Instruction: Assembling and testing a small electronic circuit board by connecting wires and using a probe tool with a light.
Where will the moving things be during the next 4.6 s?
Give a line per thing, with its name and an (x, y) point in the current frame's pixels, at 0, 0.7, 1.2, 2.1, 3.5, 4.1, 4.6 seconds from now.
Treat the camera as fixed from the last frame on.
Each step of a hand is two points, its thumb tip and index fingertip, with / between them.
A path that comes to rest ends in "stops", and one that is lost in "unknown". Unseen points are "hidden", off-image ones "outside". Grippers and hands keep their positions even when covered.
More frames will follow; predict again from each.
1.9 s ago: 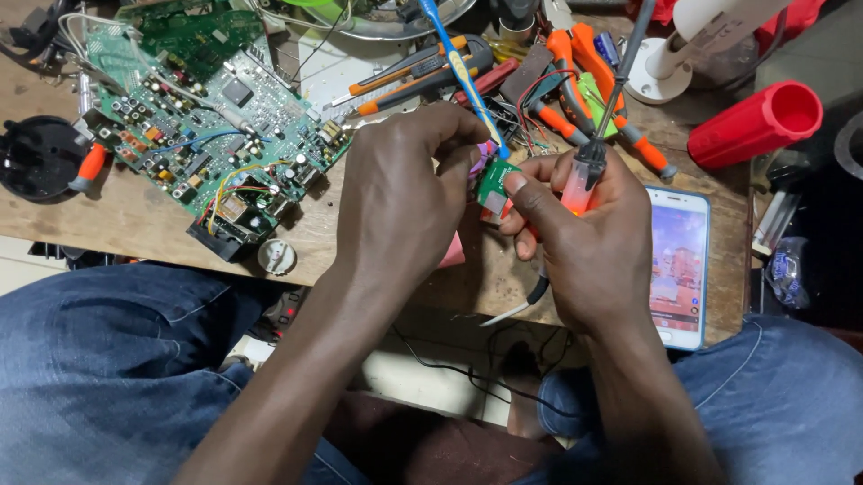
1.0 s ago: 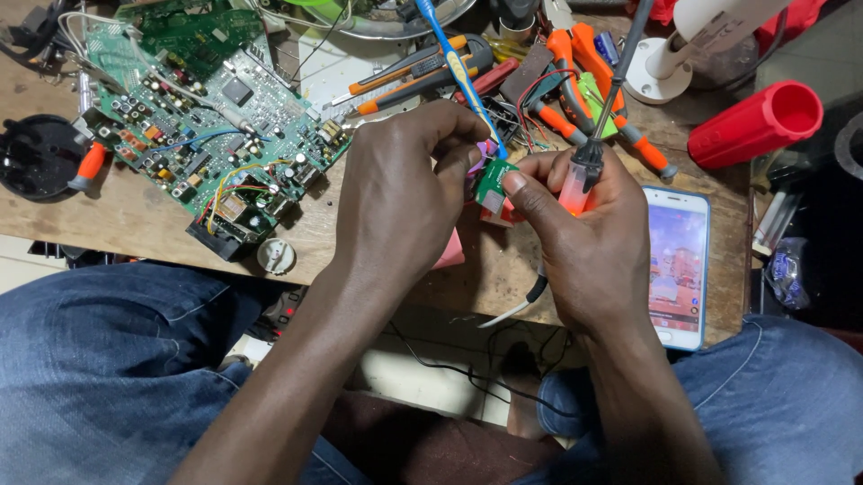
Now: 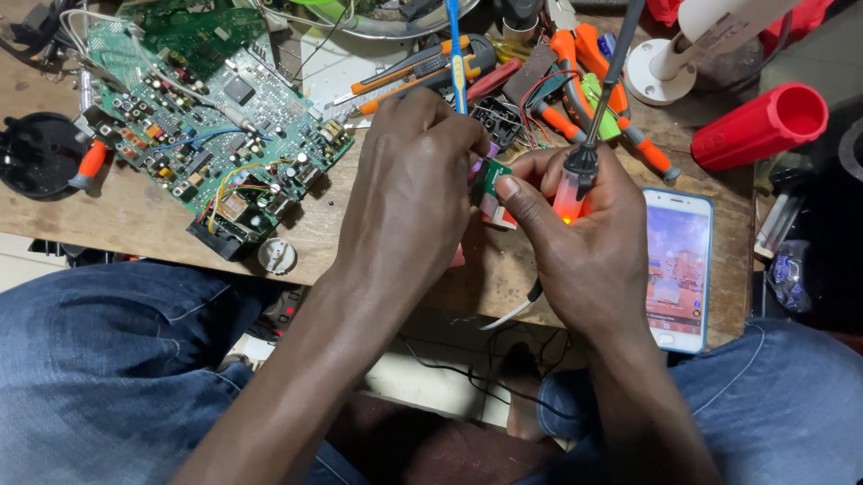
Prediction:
soldering iron with lit orange handle: (580, 167) (574, 165) (578, 165) (581, 166) (574, 171) (561, 182) (564, 188)
purple cylindrical battery: (477, 164) (490, 157) (494, 156) (483, 155) hidden hidden hidden
right hand: (504, 181)/(550, 201) (497, 184)/(543, 199) (497, 183)/(544, 196) (500, 187)/(529, 188) (482, 192)/(514, 185) (483, 194)/(512, 202) (481, 207)/(525, 217)

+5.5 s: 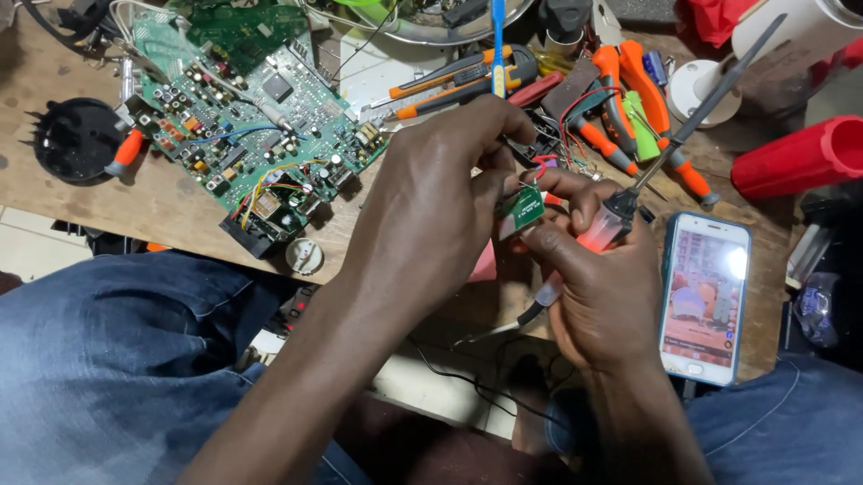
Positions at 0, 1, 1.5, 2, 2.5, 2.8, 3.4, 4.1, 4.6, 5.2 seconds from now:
soldering iron with lit orange handle: (620, 206) (623, 204) (624, 205) (629, 206) (630, 207) (633, 204) (637, 205) stops
small green circuit board: (520, 210) (517, 204) (520, 201) (527, 188) (524, 193) (521, 192) (523, 181) (533, 181) (530, 181) (519, 181)
purple cylindrical battery: (545, 163) (539, 161) (542, 162) (507, 194) (504, 194) (505, 183) (516, 204) (529, 228) stops
left hand: (492, 174)/(526, 144) (482, 181)/(518, 165) (514, 167)/(528, 161) (550, 198)/(524, 147) (519, 204)/(524, 145) (526, 209)/(519, 140) (517, 193)/(523, 140) (521, 178)/(529, 166) (517, 191)/(534, 175) (507, 175)/(528, 165)
right hand: (525, 239)/(580, 234) (533, 221)/(580, 232) (532, 219)/(582, 232) (543, 214)/(589, 230) (535, 214)/(587, 228) (541, 217)/(588, 228) (543, 215)/(592, 230) (560, 213)/(610, 242) stops

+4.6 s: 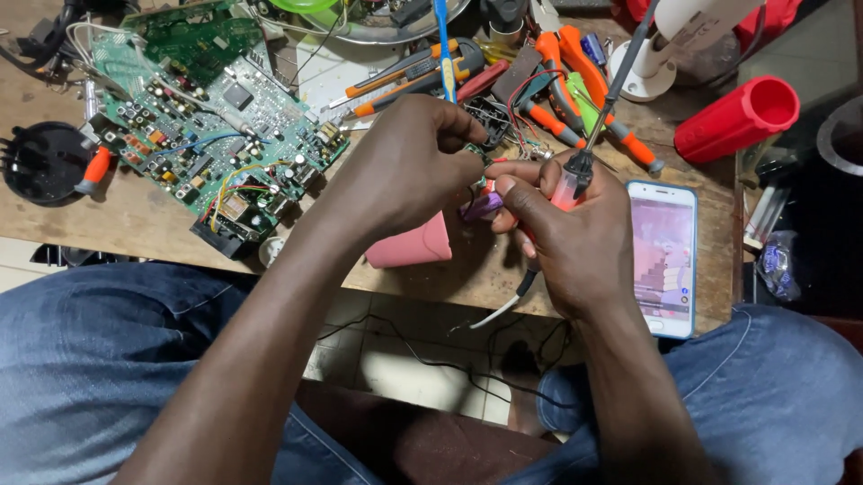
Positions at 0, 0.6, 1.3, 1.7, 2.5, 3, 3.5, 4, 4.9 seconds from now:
soldering iron with lit orange handle: (578, 167) (575, 166) (581, 258) (548, 272) (544, 279) (542, 282) (542, 285) stops
left hand: (464, 166)/(482, 153) (458, 155)/(478, 144) (443, 155)/(475, 147) (444, 154)/(477, 143) (442, 158)/(477, 140) (443, 156)/(480, 138) (454, 167)/(483, 138) (450, 168)/(480, 139) (445, 168)/(481, 142)
right hand: (502, 181)/(553, 201) (502, 183)/(552, 198) (569, 281)/(545, 277) (540, 295)/(557, 343) (540, 291)/(544, 360) (533, 296)/(541, 368) stops

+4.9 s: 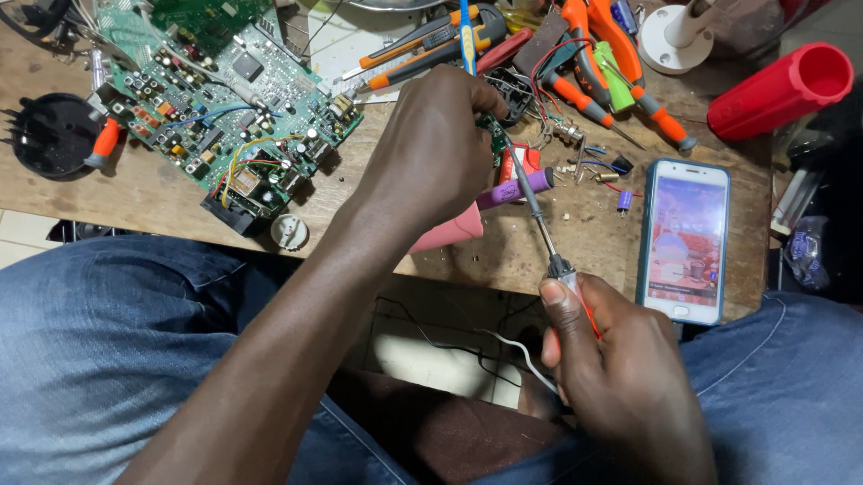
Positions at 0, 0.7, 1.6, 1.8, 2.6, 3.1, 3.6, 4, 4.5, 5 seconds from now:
soldering iron with lit orange handle: (560, 269) (558, 270) (625, 211) (632, 123) (600, 100) (604, 99) (608, 104) (612, 106) (610, 118) (604, 140)
purple cylindrical battery: (515, 189) (515, 191) (517, 191) (510, 198) (507, 193) (508, 192) (515, 192) (512, 187) (522, 173) (530, 169)
pink plastic casing: (452, 228) (452, 228) (452, 228) (452, 228) (452, 228) (452, 228) (456, 223) (463, 210) (485, 165) (494, 146)
left hand: (464, 142)/(502, 115) (460, 154)/(499, 122) (468, 148)/(504, 121) (467, 150)/(501, 124) (488, 138)/(501, 142) (477, 142)/(516, 131) (483, 146)/(519, 142) (487, 146)/(522, 138) (483, 143)/(521, 137) (484, 130)/(500, 156)
right hand: (554, 284)/(557, 356) (553, 285)/(555, 357) (582, 234)/(581, 246) (543, 167)/(589, 167) (522, 152)/(574, 153) (522, 150)/(573, 157) (525, 153)/(579, 158) (526, 150)/(580, 156) (519, 155)/(550, 137) (514, 179)/(570, 180)

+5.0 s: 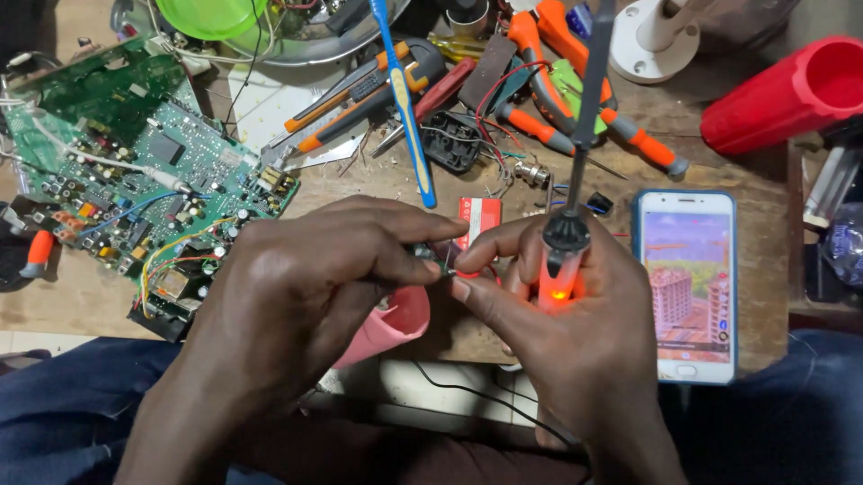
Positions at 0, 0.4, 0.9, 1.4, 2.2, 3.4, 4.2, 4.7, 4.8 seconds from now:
soldering iron with lit orange handle: (565, 233) (585, 245) (603, 228) (602, 215) (599, 219) (598, 211) (604, 209) (572, 237) (564, 259)
small green circuit board: (431, 260) (436, 276) (445, 276) (452, 276) (439, 271) (454, 262) (462, 256) (399, 181) (388, 173)
purple cylindrical battery: (467, 293) (471, 297) (478, 303) (478, 301) (479, 301) (482, 294) (478, 290) (440, 228) (439, 218)
pink plastic casing: (386, 322) (399, 330) (402, 332) (404, 331) (409, 326) (423, 321) (422, 323) (372, 318) (369, 318)
left hand: (396, 259)/(424, 285) (403, 273)/(427, 309) (411, 276)/(436, 307) (423, 281)/(437, 308) (401, 267)/(419, 296) (422, 267)/(442, 285) (417, 263)/(451, 272) (383, 196)/(384, 179) (381, 184)/(378, 171)
right hand: (458, 285)/(525, 291) (467, 297)/(540, 299) (485, 286)/(557, 290) (486, 274)/(552, 272) (477, 279)/(549, 273) (483, 265)/(539, 273) (484, 254)/(551, 267) (546, 283)/(528, 271) (561, 295)/(545, 318)

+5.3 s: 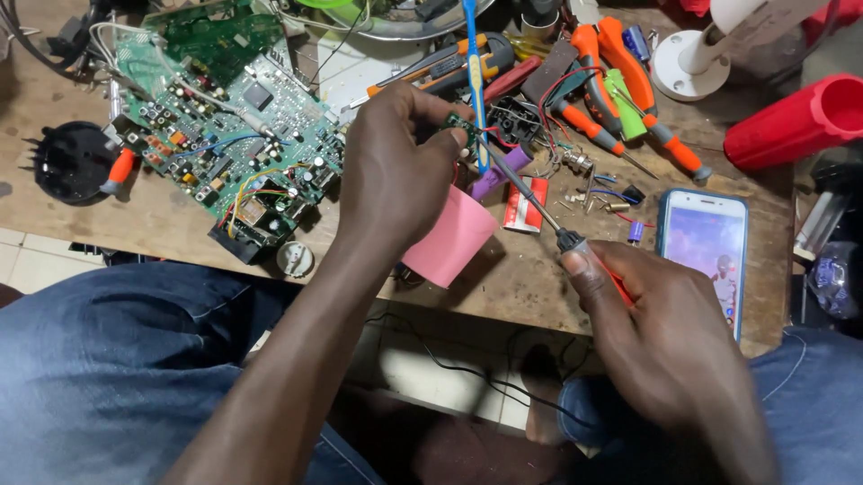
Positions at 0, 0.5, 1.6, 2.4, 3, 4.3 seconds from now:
soldering iron with lit orange handle: (572, 244) (572, 242) (570, 247) (590, 236) (586, 239) (579, 243)
right hand: (574, 257)/(593, 311) (582, 251)/(599, 315) (575, 263)/(583, 304) (600, 253)/(594, 261) (597, 252)/(594, 276) (590, 250)/(601, 317)

